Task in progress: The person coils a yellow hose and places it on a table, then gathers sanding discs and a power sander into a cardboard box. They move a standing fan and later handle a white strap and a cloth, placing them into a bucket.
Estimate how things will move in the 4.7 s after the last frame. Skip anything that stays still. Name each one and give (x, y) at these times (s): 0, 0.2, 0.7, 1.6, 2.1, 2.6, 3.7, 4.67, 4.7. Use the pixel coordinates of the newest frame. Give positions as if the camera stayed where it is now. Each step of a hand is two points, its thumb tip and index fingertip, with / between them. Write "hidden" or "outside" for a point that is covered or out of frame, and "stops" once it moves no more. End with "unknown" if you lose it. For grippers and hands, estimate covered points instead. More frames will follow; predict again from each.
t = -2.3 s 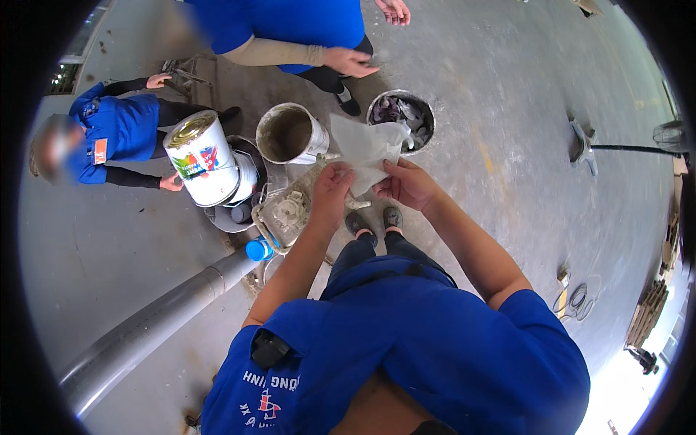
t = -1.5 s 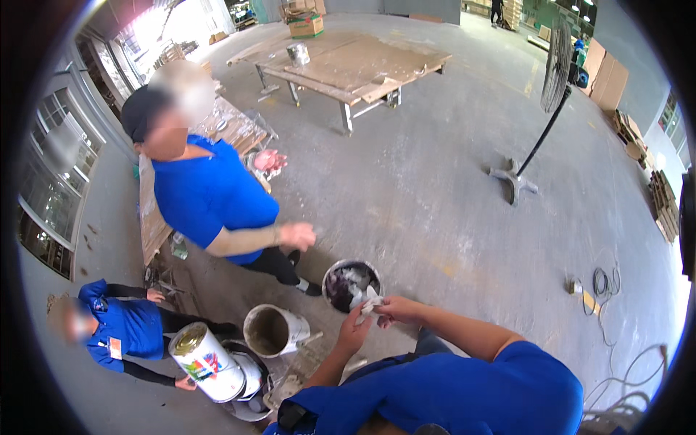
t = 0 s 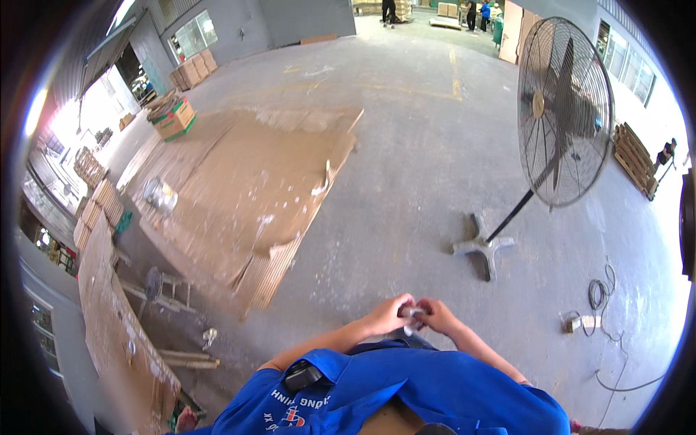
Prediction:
thin white mesh cloth: (412, 316) (415, 261) (429, 164) (434, 101) (395, 93) (314, 85) hidden hidden hidden
left hand: (413, 319)/(413, 306) (413, 263)/(415, 252) (372, 158)/(367, 159) (365, 103)/(361, 105) (318, 88)/(315, 90) (275, 101)/(272, 104) (236, 122)/(227, 126) (225, 109)/(224, 112) (229, 110)/(227, 114)
right hand: (413, 314)/(413, 308) (414, 263)/(410, 256) (441, 185)/(444, 185) (431, 98)/(431, 95) (392, 93)/(391, 93) (310, 85)/(309, 86) (179, 115)/(177, 116) (216, 121)/(216, 127) (216, 121)/(216, 127)

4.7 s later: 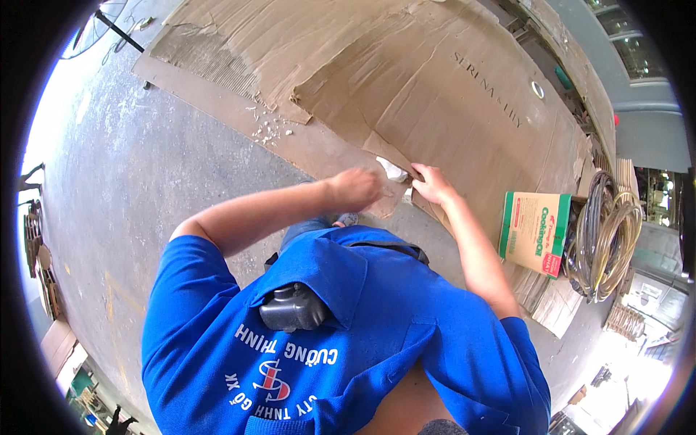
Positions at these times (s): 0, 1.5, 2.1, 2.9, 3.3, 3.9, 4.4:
crumpled white glove-like cloth: (393, 170) (241, 193) (178, 213) (125, 132) (113, 105) (161, 25) outside
left hand: (373, 195)/(377, 186) (208, 212)/(206, 203) (152, 225)/(151, 220) (107, 195)/(107, 195) (101, 100)/(102, 99) (138, 53)/(138, 55) outside
right hand: (415, 181)/(412, 165) (327, 181)/(333, 158) (192, 133)/(195, 121) (109, 107)/(112, 110) (121, 69)/(124, 70) outside (233, 10)/(236, 14)

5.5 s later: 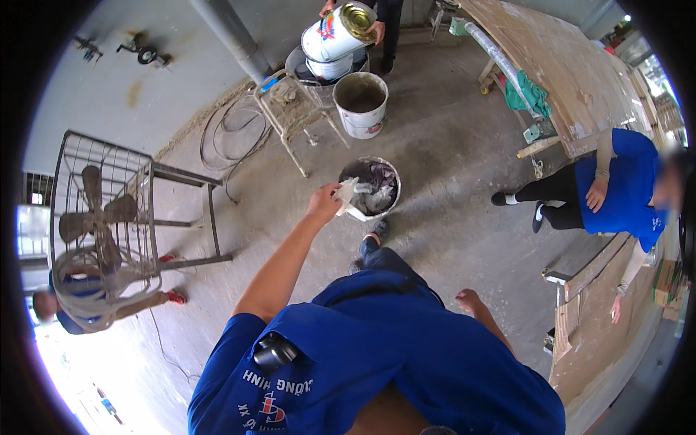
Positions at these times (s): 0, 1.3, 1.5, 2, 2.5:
crumpled white glove-like cloth: (346, 195) (379, 186) stops
left hand: (339, 202)/(338, 188) (358, 152)/(359, 151) (375, 160)/(375, 160) (376, 168)/(375, 170) (361, 170)/(369, 167)
right hand: (453, 298)/(455, 299) (288, 293)/(289, 296) (248, 296)/(246, 299) (245, 263)/(241, 265) (246, 262)/(245, 264)

